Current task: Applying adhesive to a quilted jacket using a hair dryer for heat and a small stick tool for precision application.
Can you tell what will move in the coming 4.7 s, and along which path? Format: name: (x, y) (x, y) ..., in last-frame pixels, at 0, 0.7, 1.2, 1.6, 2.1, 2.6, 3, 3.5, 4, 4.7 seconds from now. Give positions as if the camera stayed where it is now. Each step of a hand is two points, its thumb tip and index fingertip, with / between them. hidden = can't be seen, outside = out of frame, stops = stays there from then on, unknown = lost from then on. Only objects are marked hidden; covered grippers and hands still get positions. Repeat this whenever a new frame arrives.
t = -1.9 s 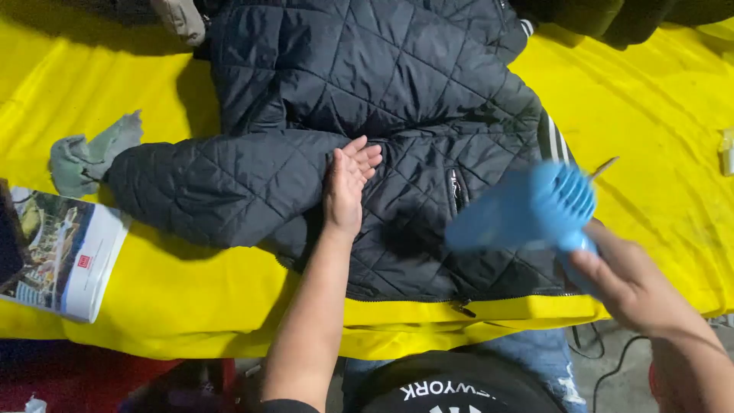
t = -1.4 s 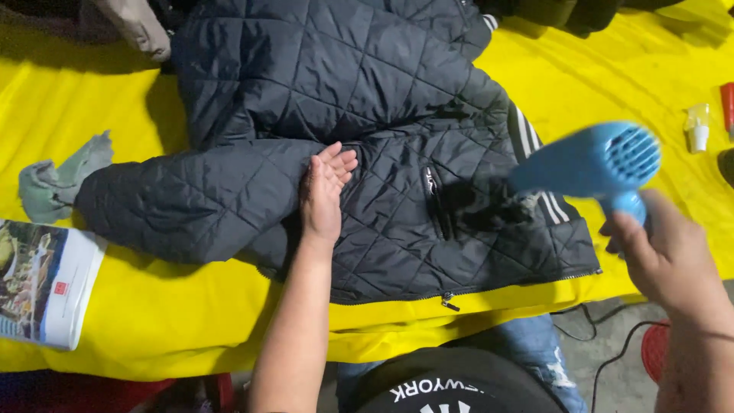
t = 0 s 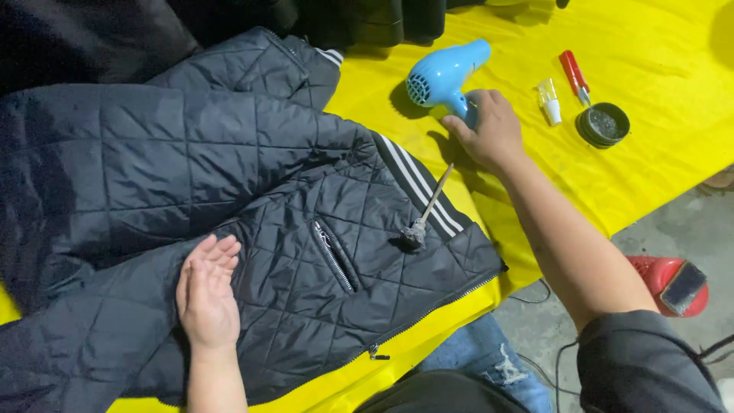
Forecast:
thin stick with cloth tip: (432, 203) (427, 199) (426, 211) (446, 228) (678, 84) (678, 79) (678, 85) (697, 85) (346, 216) (347, 216)
left hand: (194, 263)/(214, 240) (256, 254)/(251, 236) (264, 256)/(260, 240) (262, 260)/(260, 243) (265, 258)/(262, 241) (271, 259)/(266, 240) (270, 259)/(266, 240) (275, 256)/(269, 239) (321, 247)/(317, 214) (314, 240)/(319, 216)
right hand: (443, 117)/(467, 101) (418, 225)/(397, 210) (393, 233)/(422, 231) (430, 236)/(435, 241) (640, 101)/(629, 98) (624, 98)/(626, 111) (624, 103)/(628, 111) (638, 90)/(636, 95) (337, 252)/(343, 241) (356, 222)/(357, 214)

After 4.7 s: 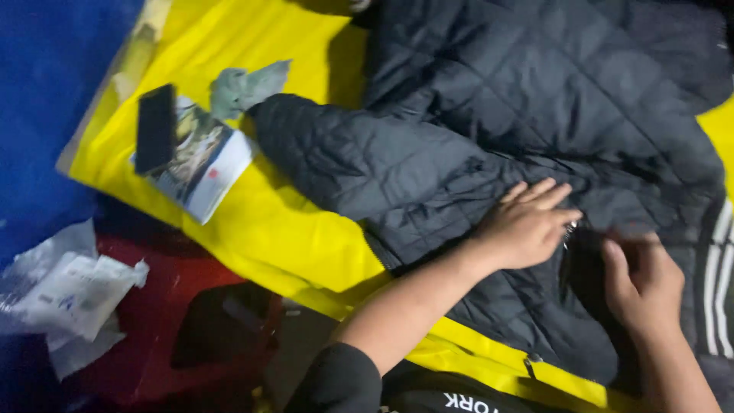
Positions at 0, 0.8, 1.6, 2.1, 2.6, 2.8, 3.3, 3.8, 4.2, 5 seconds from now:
thin stick with cloth tip: (637, 239) (684, 209) (692, 243) (641, 239) (649, 236) (638, 235) (645, 230) (601, 207) (593, 201) (620, 178)
left hand: (561, 229)/(580, 213) (559, 232)/(572, 221) (574, 251)/(568, 249) (570, 264)/(566, 252) (568, 270)/(566, 254) (572, 277)/(573, 269) (576, 345)/(593, 333) (536, 209)/(557, 190) (526, 199)/(559, 178) (538, 159)/(548, 143)
right hand: (611, 247)/(615, 240) (611, 216)/(606, 226) (616, 201)/(612, 195) (591, 202)/(581, 187) (596, 200)/(585, 187) (587, 202)/(579, 192) (591, 199)/(582, 193) (550, 246)/(554, 247) (553, 210)/(558, 209) (546, 191)/(546, 188)

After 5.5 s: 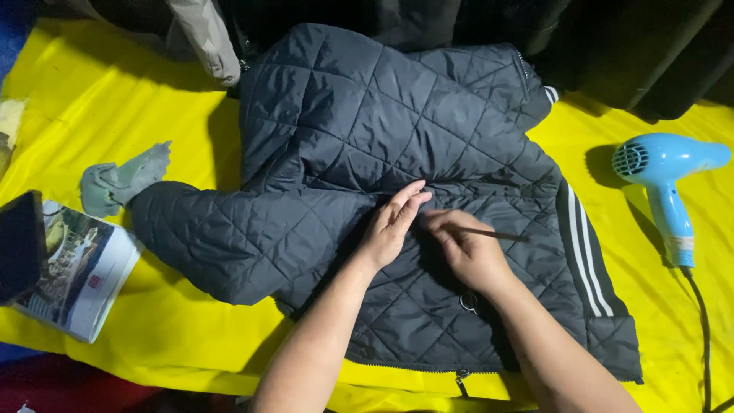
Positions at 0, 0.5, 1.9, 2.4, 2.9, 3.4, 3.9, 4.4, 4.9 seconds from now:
thin stick with cloth tip: (475, 232) (469, 218) (486, 225) (515, 202) (523, 204) (510, 203) (492, 213) (498, 196) (502, 203)
left hand: (414, 201)/(425, 183) (413, 201)/(424, 183) (414, 201)/(425, 184) (436, 237)/(441, 219) (438, 243)/(446, 219) stops
right hand: (430, 232)/(428, 229) (430, 234)/(427, 228) (439, 226)/(434, 220) (466, 222)/(463, 220) (464, 226)/(466, 221) (464, 234)/(462, 230) (467, 237)/(465, 239) (477, 247)/(471, 248) (482, 256)/(474, 258)

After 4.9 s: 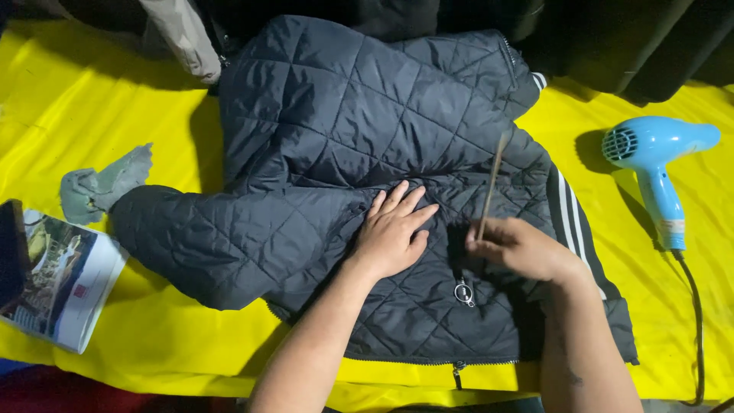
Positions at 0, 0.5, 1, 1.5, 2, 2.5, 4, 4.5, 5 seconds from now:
thin stick with cloth tip: (490, 193) (524, 218) (540, 260) (540, 288) (566, 264) (586, 216) (543, 194) (570, 181) (586, 182)
left hand: (423, 234)/(435, 208) (432, 237)/(437, 208) (465, 257)/(474, 223) (471, 280)/(479, 238) (481, 295)/(483, 246) (481, 292)/(475, 235) unknown
right hand: (472, 248)/(464, 250) (494, 259)/(493, 261) (492, 281)/(493, 286) (503, 294)/(506, 284) (537, 259)/(548, 245) (541, 231)/(554, 223) (489, 227)/(500, 208) (513, 207)/(525, 195) (530, 204)/(534, 194)

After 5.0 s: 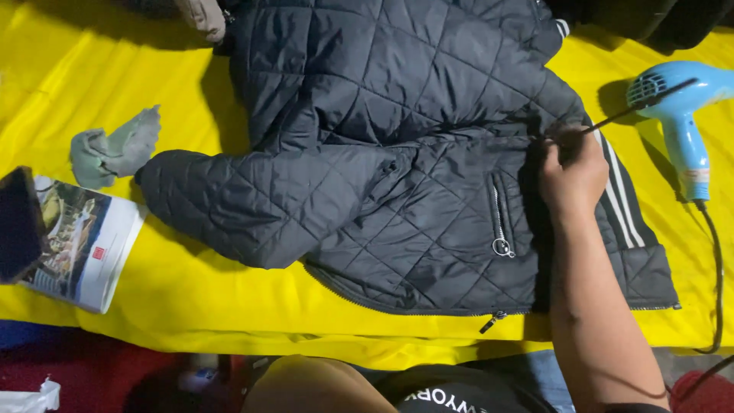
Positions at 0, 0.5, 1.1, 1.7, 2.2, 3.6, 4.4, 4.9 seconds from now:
thin stick with cloth tip: (614, 117) (587, 121) (553, 106) (489, 114) (537, 101) (533, 112) (461, 146) (439, 172)
left hand: (475, 402)/(469, 389) (447, 187)/(430, 143) (451, 192)/(425, 142) (449, 190)/(425, 140) (452, 192)/(427, 141) (454, 187)/(430, 136) (382, 122)/(400, 107) (394, 214)/(391, 180)
right hand: (554, 144)/(558, 135) (543, 139)/(557, 130) (499, 124)/(510, 110) (447, 142)/(458, 133) (479, 129)/(490, 126) (523, 118)/(530, 115) (427, 198)/(436, 191) (410, 222)/(408, 208)

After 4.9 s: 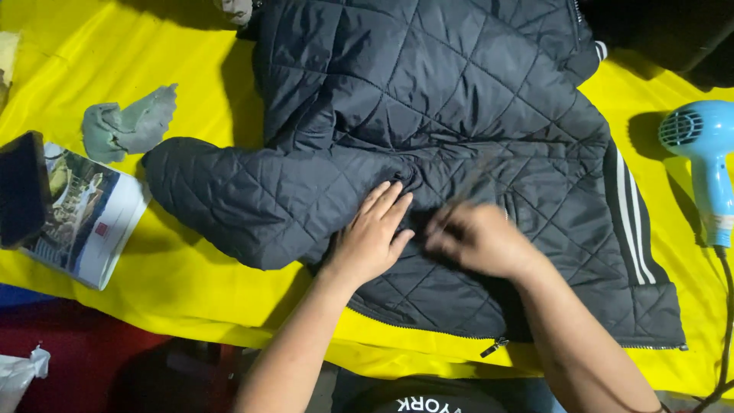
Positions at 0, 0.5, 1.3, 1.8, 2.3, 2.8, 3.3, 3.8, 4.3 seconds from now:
thin stick with cloth tip: (461, 195) (454, 212) (411, 184) (419, 196) (487, 191) (495, 199) (515, 194) (464, 261) (559, 190)
dark quilted jacket: (404, 150) (405, 152) (405, 157) (405, 157) (405, 157) (414, 162) (414, 168) (417, 160) (413, 166)
left hand: (409, 232)/(411, 196) (377, 209)/(383, 208) (331, 190)/(359, 173) (330, 189)/(360, 168) (276, 247)/(273, 246) (314, 191)/(304, 189) (275, 277)/(260, 281) (387, 245)/(397, 217) (413, 298)/(392, 199)
right hand: (425, 242)/(425, 227) (402, 259)/(410, 244) (386, 192)/(397, 182) (379, 209)/(385, 201) (421, 209)/(422, 206) (419, 208)/(423, 205) (433, 196)/(439, 193) (410, 272)/(423, 275) (479, 199)/(484, 198)

